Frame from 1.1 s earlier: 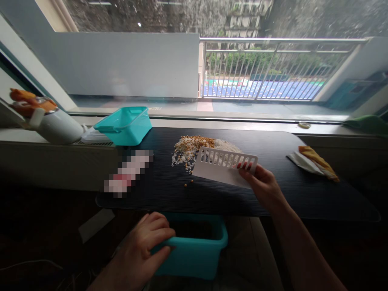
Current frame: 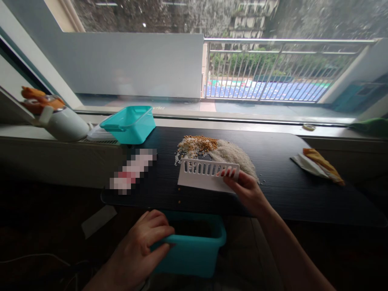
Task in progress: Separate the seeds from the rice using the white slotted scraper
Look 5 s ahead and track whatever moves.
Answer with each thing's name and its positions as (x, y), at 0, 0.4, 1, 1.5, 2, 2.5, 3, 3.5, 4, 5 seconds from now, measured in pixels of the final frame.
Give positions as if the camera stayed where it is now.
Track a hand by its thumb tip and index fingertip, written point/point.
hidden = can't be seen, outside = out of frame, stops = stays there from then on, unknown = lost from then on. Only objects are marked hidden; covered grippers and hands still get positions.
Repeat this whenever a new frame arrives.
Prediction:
white slotted scraper: (208, 175) (217, 159) (209, 157) (213, 162) (187, 194) (215, 152) (212, 155) (212, 167) (191, 193) (202, 150)
teal plastic bin containing seeds: (187, 243) (180, 240) (180, 241) (173, 239) (166, 241) (176, 239) (177, 240) (177, 240) (170, 240) (173, 238)
left hand: (165, 241)/(175, 241) (160, 239)/(168, 238) (159, 239)/(168, 238) (153, 234)/(161, 235) (150, 236)/(155, 235) (155, 237)/(165, 237) (156, 236)/(166, 235) (158, 234)/(166, 235) (155, 236)/(158, 236) (155, 234)/(162, 234)
right hand: (224, 177)/(220, 176) (231, 165)/(227, 162) (222, 160)/(220, 157) (227, 163)/(225, 161) (208, 190)/(202, 190) (225, 154)/(224, 151) (223, 157)/(221, 154) (228, 169)/(225, 167) (210, 192)/(204, 193) (213, 151)/(211, 149)

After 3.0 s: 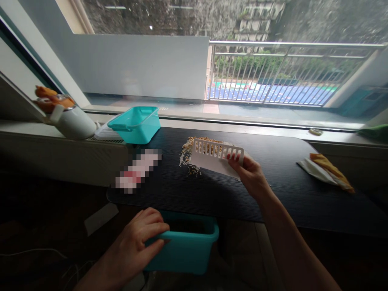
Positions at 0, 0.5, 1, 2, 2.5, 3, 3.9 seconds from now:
white slotted scraper: (217, 158) (218, 169) (196, 195) (207, 152) (210, 155) (207, 158) (232, 180)
right hand: (229, 159)/(227, 157) (234, 172)/(231, 169) (216, 195)/(209, 195) (219, 154)/(216, 151) (222, 155)/(219, 153) (220, 159)/(217, 156) (246, 187)/(239, 182)

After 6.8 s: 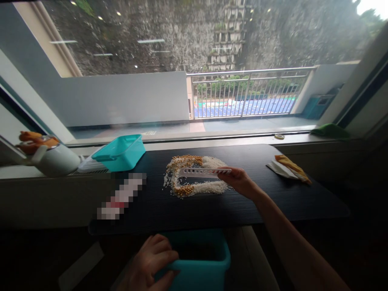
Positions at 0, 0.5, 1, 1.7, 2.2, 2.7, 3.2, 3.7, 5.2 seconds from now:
white slotted scraper: (205, 173) (217, 193) (217, 190) (215, 187) (208, 182) (209, 184) (204, 192) (199, 193) (214, 182)
teal plastic bin containing seeds: (193, 260) (186, 266) (187, 262) hidden hidden (177, 263) (175, 265) (176, 265) (189, 266)
left hand: (173, 268)/(178, 267) (165, 275)/(173, 273) (170, 282)/(171, 286) unknown
right hand: (218, 176)/(213, 174) (231, 196)/(228, 193) (229, 198)/(226, 193) (229, 192)/(228, 185) (219, 190)/(221, 183) (223, 192)/(223, 184) (220, 197)/(218, 190) (217, 194)/(215, 189) (230, 189)/(228, 182)

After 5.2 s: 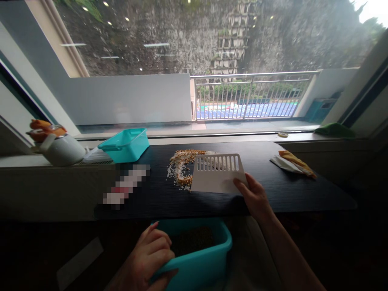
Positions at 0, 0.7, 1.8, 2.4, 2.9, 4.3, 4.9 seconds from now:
white slotted scraper: (218, 173) (205, 178) (217, 170) (219, 173) (219, 175) (219, 170) (220, 171)
right hand: (234, 179)/(232, 174) (220, 182)/(217, 179) (231, 177)/(231, 173) (233, 179)/(233, 176) stops

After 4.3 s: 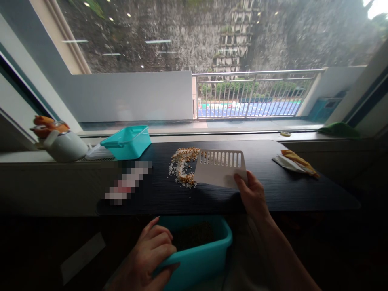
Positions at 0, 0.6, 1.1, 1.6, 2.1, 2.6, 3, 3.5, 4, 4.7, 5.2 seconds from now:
white slotted scraper: (221, 168) (222, 170) (220, 173) (213, 178) (221, 170) (217, 170) stops
teal plastic bin containing seeds: (193, 249) (193, 249) (194, 249) (194, 249) (186, 251) (189, 251) (191, 252) (190, 253) (202, 251) (203, 264) (203, 262)
left hand: (170, 258)/(177, 261) (169, 260)/(176, 262) (169, 259)/(176, 263) (169, 259)/(177, 263) (168, 269)/(182, 263) unknown

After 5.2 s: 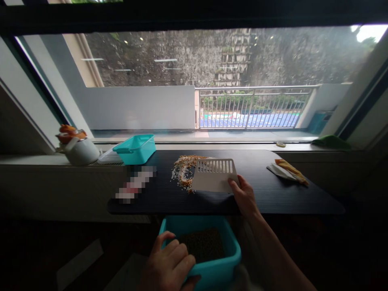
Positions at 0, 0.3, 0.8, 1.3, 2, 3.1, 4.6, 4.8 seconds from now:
teal plastic bin containing seeds: (199, 252) (200, 250) (198, 249) (196, 248) (195, 250) (193, 248) (189, 263) (182, 264)
left hand: (196, 264)/(192, 269) (200, 263)/(190, 271) (194, 256)/(189, 261) (194, 256)/(188, 260) (179, 262)/(186, 266) (177, 256)/(176, 270) (171, 270)/(180, 273) (160, 266)/(171, 265)
right hand: (230, 178)/(228, 176) (229, 177)/(227, 175) (230, 177)/(228, 175) (228, 177)/(226, 175) (230, 182)/(228, 179) (233, 173)/(232, 172) (232, 183)/(231, 180) (226, 186)/(224, 183)

